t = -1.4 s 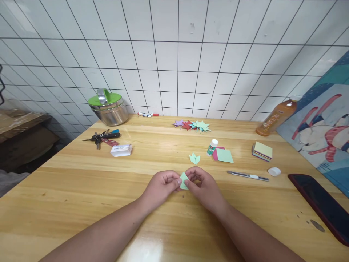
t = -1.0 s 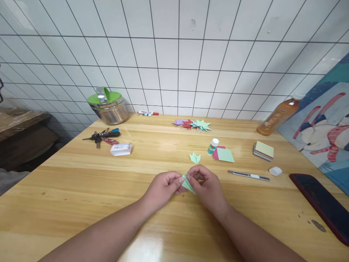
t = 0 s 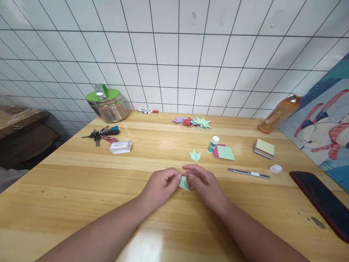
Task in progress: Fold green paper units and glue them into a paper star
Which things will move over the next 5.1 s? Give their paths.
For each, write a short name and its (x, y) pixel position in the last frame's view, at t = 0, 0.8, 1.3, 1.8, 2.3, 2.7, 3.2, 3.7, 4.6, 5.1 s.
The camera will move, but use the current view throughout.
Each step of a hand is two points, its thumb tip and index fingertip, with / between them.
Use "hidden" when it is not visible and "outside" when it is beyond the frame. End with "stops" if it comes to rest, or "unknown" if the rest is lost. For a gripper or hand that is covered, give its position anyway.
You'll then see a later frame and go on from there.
green folded paper unit: (184, 183) (187, 187) (183, 179) (181, 176) (183, 176) (183, 176) (185, 178) stops
left hand: (182, 176)/(180, 185) (182, 179)/(180, 187) (179, 173)/(178, 181) (179, 171)/(178, 180) (183, 176)/(182, 180) (182, 180)/(181, 185) (182, 178)/(184, 180) stops
right hand: (188, 177)/(183, 171) (185, 177)/(186, 185) (183, 178)/(187, 185) (185, 180)/(181, 172) (190, 178)/(184, 166) (185, 182)/(181, 172) (190, 176)/(184, 173) (190, 176)/(187, 174) (190, 180)/(186, 183) (188, 177)/(186, 169)

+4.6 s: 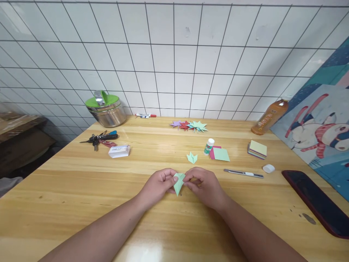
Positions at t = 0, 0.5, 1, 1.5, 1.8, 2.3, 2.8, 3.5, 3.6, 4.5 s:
left hand: (182, 177)/(180, 180) (182, 177)/(180, 180) (181, 176)/(180, 179) (182, 177)/(181, 181) (182, 177)/(180, 181) (181, 178)/(181, 181) (183, 178)/(181, 179) (185, 181)/(181, 180) (186, 182)/(181, 182) (188, 184)/(182, 191)
right hand: (188, 181)/(184, 184) (185, 179)/(184, 171) (186, 177)/(182, 175) (186, 180)/(182, 177) (185, 180)/(180, 177) (183, 180)/(181, 179) (183, 178)/(184, 179) (182, 178)/(182, 175) (182, 178)/(183, 178) (186, 172)/(190, 177)

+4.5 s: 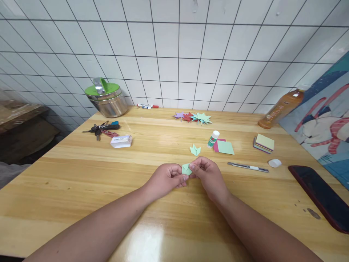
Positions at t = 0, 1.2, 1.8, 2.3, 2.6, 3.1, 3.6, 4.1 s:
green folded paper unit: (187, 170) (183, 174) (181, 171) (179, 170) (179, 166) (178, 167) (179, 170) (179, 171)
left hand: (191, 176)/(184, 182) (188, 176)/(184, 184) (183, 174)/(183, 176) (181, 173)/(182, 173) (182, 169)/(182, 175) (176, 169)/(180, 173) (180, 174)/(183, 178) (179, 172)/(185, 176)
right hand: (190, 164)/(192, 169) (186, 170)/(187, 173) (192, 168)/(183, 163) (189, 173)/(180, 165) (189, 172)/(180, 164) (190, 173)/(184, 169) (184, 180)/(182, 175) (186, 179)/(180, 164)

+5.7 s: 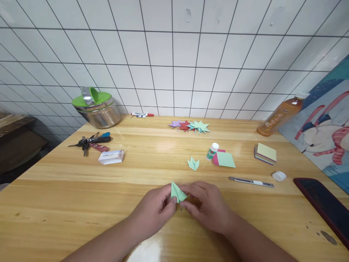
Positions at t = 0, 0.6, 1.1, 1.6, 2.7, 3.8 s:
left hand: (177, 199)/(180, 202) (178, 204)/(180, 208) (180, 193)/(181, 194) (181, 194)/(183, 197) (183, 200)/(185, 200) (183, 195)/(185, 199)
right hand: (185, 205)/(177, 190) (187, 200)/(177, 188) (191, 196)/(181, 190) (186, 199)/(182, 199) (190, 194)/(185, 198) (185, 195)/(182, 193)

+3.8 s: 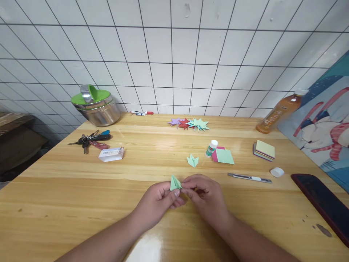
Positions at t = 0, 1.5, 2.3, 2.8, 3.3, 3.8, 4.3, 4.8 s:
green folded paper unit: (176, 184) (177, 190) (178, 191) (178, 193) (179, 185) (182, 194) (180, 190) (178, 184)
left hand: (182, 190)/(184, 194) (178, 188)/(179, 193) (176, 181)/(176, 188) (178, 188)/(178, 193) (178, 185)/(176, 193) (181, 194)/(181, 193) (183, 198)/(181, 203) (181, 189)/(184, 193)
right hand: (184, 191)/(181, 188) (180, 193)/(182, 196) (183, 191)/(185, 197) (183, 191)/(184, 196) (181, 193)/(181, 192) (183, 194)/(190, 200) (184, 188)/(184, 185) (188, 189)/(183, 190)

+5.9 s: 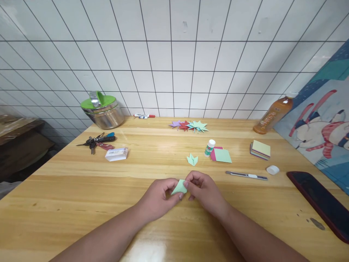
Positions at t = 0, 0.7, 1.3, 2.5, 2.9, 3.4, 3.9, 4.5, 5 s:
green folded paper unit: (180, 187) (180, 177) (178, 180) (176, 181) (176, 182) (178, 181) (177, 181) stops
left hand: (183, 192)/(182, 196) (179, 181)/(178, 166) (179, 181)/(180, 184) (183, 188)/(182, 185) (184, 189)/(180, 189) (185, 190)/(186, 188) (184, 188)/(183, 189) (184, 188)/(184, 190) (182, 186)/(181, 191)
right hand: (183, 182)/(187, 188) (185, 179)/(190, 184) (186, 187)/(178, 175) (186, 186)/(178, 182) (185, 185)/(181, 185) (183, 181)/(185, 173) (182, 181)/(184, 179) (182, 182)/(184, 184) (181, 183)/(182, 185)

